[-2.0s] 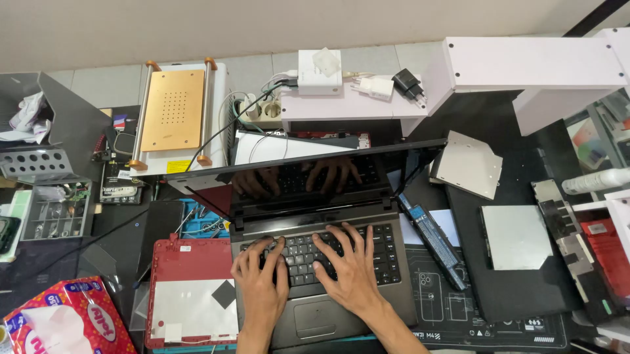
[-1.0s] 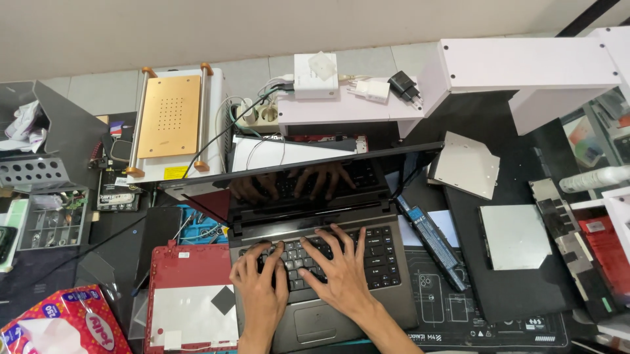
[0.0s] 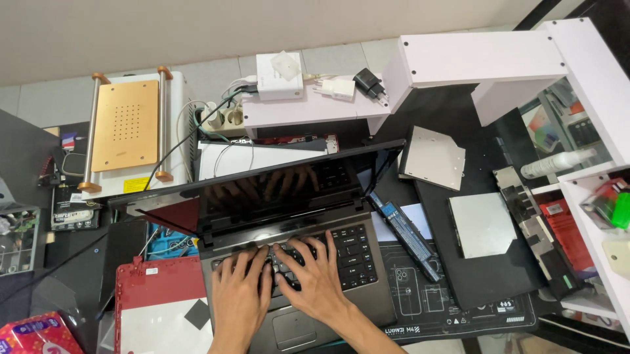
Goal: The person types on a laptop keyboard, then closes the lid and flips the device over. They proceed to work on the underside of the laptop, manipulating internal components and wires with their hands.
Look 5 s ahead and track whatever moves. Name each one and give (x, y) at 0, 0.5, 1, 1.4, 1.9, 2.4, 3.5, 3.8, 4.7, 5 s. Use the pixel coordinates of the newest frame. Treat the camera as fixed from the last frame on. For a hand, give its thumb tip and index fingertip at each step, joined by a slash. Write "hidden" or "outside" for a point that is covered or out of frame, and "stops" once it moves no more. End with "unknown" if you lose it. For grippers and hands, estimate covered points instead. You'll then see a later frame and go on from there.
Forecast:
left hand: (267, 270)/(263, 248) (271, 270)/(265, 253) (265, 272)/(263, 253) (268, 265)/(263, 252) (269, 269)/(263, 254) (269, 277)/(262, 254) (256, 260)/(254, 261) (249, 274)/(248, 256) (248, 271)/(246, 259) (232, 282)/(228, 265)
right hand: (279, 278)/(276, 248) (279, 279)/(275, 250) (278, 277)/(274, 251) (280, 280)/(272, 251) (277, 278)/(271, 250) (277, 279)/(271, 252) (276, 278)/(271, 251) (276, 278)/(276, 250) (274, 280)/(271, 253) (273, 282)/(258, 257)

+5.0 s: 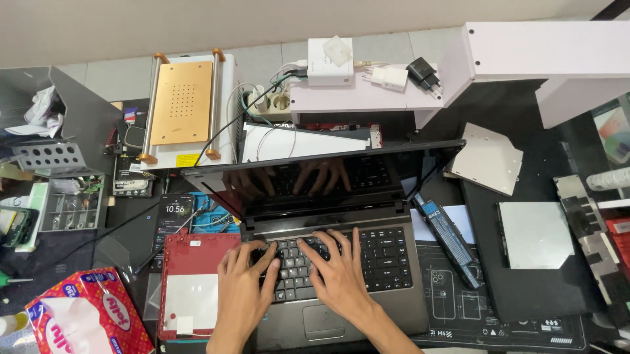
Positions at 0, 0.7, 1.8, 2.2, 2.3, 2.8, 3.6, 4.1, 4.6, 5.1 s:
left hand: (276, 263)/(272, 246) (273, 259)/(272, 244) (278, 254)/(272, 249) (276, 255)/(271, 246) (273, 259)/(268, 244) (266, 263)/(257, 241) (255, 254)/(251, 246) (271, 245)/(251, 246) (273, 243)/(264, 248) (300, 254)/(285, 242)
right hand: (313, 268)/(301, 242) (286, 274)/(289, 244) (287, 275)/(286, 245) (288, 274)/(287, 242) (287, 273)/(293, 240) (285, 266)/(297, 242) (290, 266)/(295, 245) (288, 265)/(295, 240) (289, 266)/(296, 238) (300, 272)/(299, 240)

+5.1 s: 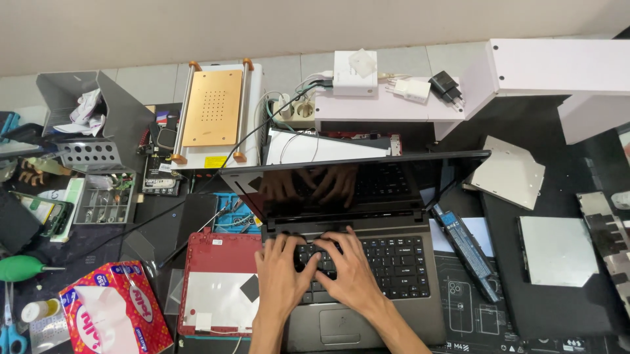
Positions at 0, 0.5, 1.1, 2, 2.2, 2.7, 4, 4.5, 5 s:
left hand: (318, 257)/(303, 244) (312, 254)/(308, 248) (283, 254)/(284, 244) (286, 256)/(288, 246) (286, 257)/(288, 247) (289, 263)/(288, 245) (277, 250)/(274, 252) (276, 250)/(271, 255) (265, 244)/(256, 240)
right hand: (316, 275)/(317, 243) (362, 257)/(372, 233) (428, 254)/(429, 241) (425, 257)/(425, 238) (424, 256)/(423, 237) (424, 255)/(423, 236) (375, 261)/(373, 242) (365, 260)/(364, 245) (341, 264)/(339, 245)

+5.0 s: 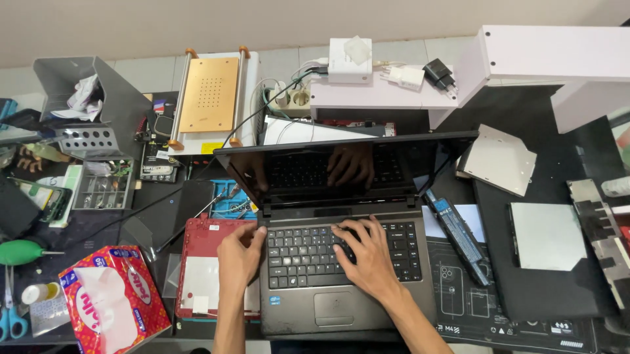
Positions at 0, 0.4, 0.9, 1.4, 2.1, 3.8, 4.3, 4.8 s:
left hand: (262, 229)/(254, 226) (268, 233)/(259, 232) (269, 233)/(260, 233) (272, 232)/(265, 230) (273, 232)/(263, 231) (280, 257)/(276, 239) (336, 255)/(326, 227) (353, 253)/(343, 228)
right hand: (336, 248)/(334, 229) (336, 250)/(333, 230) (319, 252)/(310, 231) (300, 257)/(295, 231) (299, 259)/(294, 233) unknown

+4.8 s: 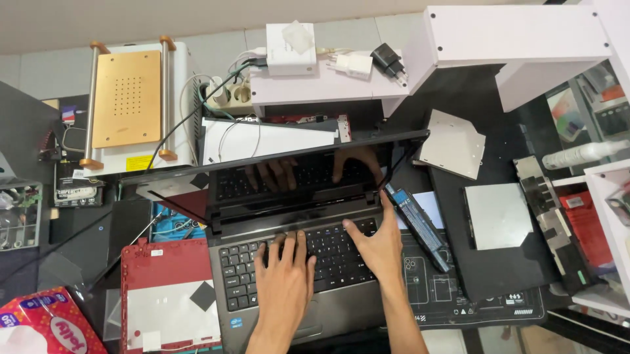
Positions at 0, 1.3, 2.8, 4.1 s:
left hand: (312, 258)/(299, 233) (304, 251)/(289, 234) (285, 272)/(263, 251) (291, 263)/(265, 246)
right hand: (348, 221)/(386, 190) (339, 226)/(384, 188) stops

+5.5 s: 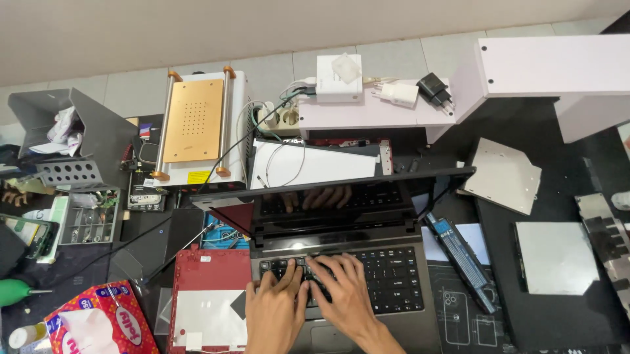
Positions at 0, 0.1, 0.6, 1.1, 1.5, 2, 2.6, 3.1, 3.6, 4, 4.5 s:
left hand: (305, 285)/(300, 266) (306, 284)/(300, 265) (296, 291)/(288, 267) (290, 285)/(283, 266) (285, 291)/(273, 266) (287, 289)/(274, 266) (306, 294)/(285, 262) (293, 313)/(275, 283) (293, 319)/(276, 290) (318, 338)/(306, 310) (320, 341)/(316, 312)
right hand: (315, 283)/(314, 258) (312, 282)/(305, 258) (310, 280)/(304, 258) (309, 280)/(303, 258) (310, 280)/(304, 258) (309, 282)/(304, 260) (351, 298)/(363, 259) (386, 296)/(401, 260) (378, 325)/(388, 283) outside/(351, 307) outside/(355, 308)

